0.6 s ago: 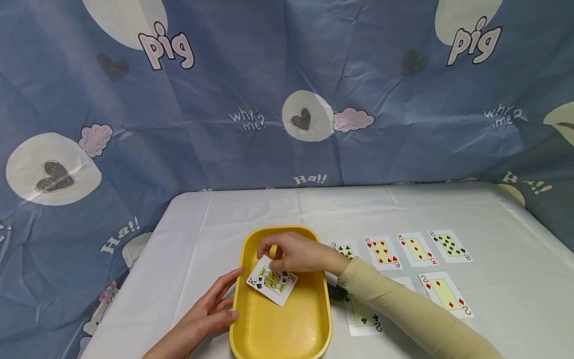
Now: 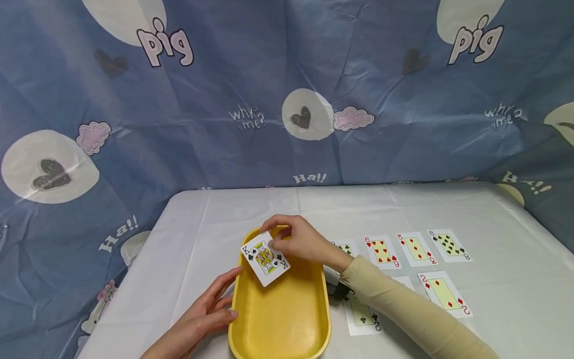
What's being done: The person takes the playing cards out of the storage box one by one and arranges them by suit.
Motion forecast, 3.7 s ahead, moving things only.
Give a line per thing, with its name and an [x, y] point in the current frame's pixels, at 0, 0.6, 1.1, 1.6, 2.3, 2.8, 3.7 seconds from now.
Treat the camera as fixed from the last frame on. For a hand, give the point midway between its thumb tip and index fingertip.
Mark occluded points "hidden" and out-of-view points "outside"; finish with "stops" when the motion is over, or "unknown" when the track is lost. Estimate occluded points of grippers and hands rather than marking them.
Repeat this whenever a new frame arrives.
king of spades playing card: [265, 258] [272, 239] [304, 242] [343, 244] [411, 247] [459, 262] [481, 289]
right hand: [259, 239] [272, 221] [304, 224] [346, 228] [409, 227] [455, 242] [470, 274]

